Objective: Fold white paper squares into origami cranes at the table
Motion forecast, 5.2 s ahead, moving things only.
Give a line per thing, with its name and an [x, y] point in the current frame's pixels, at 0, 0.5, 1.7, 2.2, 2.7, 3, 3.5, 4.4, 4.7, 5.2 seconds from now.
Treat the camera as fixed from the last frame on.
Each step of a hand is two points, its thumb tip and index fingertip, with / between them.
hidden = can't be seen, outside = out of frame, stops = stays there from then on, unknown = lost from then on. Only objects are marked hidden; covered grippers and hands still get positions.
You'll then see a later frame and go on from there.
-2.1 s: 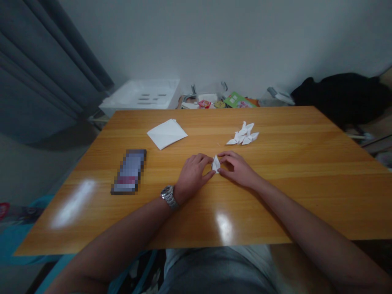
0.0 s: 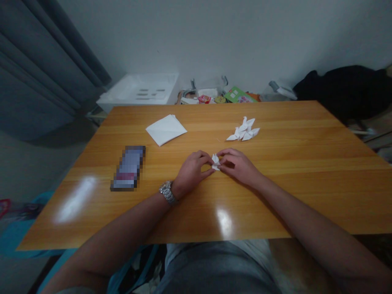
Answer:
left hand: [215, 169]/[215, 165] [215, 170]/[214, 168] [212, 175]/[215, 169] [210, 175]/[215, 168] [209, 175]/[214, 168] [209, 176]/[215, 168] [210, 176]/[214, 168] [216, 182]/[218, 168] [211, 176]/[213, 164] [210, 174]/[212, 164]
right hand: [219, 166]/[220, 167] [220, 170]/[216, 171] [224, 174]/[215, 172] [224, 176]/[214, 170] [224, 177]/[214, 170] [224, 176]/[214, 169] [224, 175]/[217, 171] [223, 172]/[216, 167] [222, 172]/[216, 166] [221, 168]/[216, 163]

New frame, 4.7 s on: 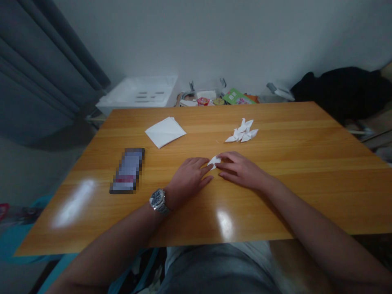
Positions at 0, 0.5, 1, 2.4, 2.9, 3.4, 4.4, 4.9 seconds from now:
left hand: [211, 177]/[213, 166] [210, 175]/[212, 166] [209, 171]/[209, 167] [212, 169]/[214, 165] [213, 173]/[213, 170] [211, 168]/[211, 169] stops
right hand: [222, 174]/[215, 167] [221, 169]/[215, 165] [221, 169]/[216, 169] [220, 164]/[215, 164] [220, 163]/[216, 161] [216, 170]/[216, 168] stops

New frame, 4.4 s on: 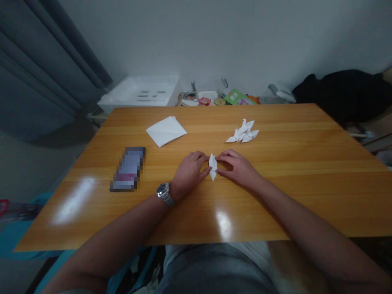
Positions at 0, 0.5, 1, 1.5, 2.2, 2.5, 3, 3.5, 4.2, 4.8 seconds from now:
left hand: [211, 168]/[211, 160] [212, 168]/[212, 161] [211, 169]/[212, 161] [211, 169]/[211, 164] [212, 168]/[211, 166] [212, 168]/[210, 168] [213, 170]/[212, 168] [214, 171]/[212, 171] [213, 173]/[215, 173] [209, 176]/[213, 174]
right hand: [216, 169]/[214, 161] [217, 171]/[218, 162] [217, 172]/[218, 164] [217, 171]/[217, 165] [217, 169]/[218, 167] [217, 168]/[217, 167] [217, 168]/[218, 170] [218, 173]/[215, 172] stops

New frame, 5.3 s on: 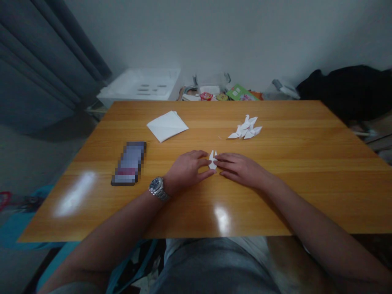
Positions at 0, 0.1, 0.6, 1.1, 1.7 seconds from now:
left hand: [214, 172]/[212, 163] [213, 170]/[212, 162] [210, 165]/[211, 159] [213, 167]/[217, 162] [216, 162]/[212, 163]
right hand: [222, 173]/[213, 164] [221, 174]/[213, 164] [219, 169]/[213, 164] [217, 166]/[217, 161] [217, 162]/[217, 164]

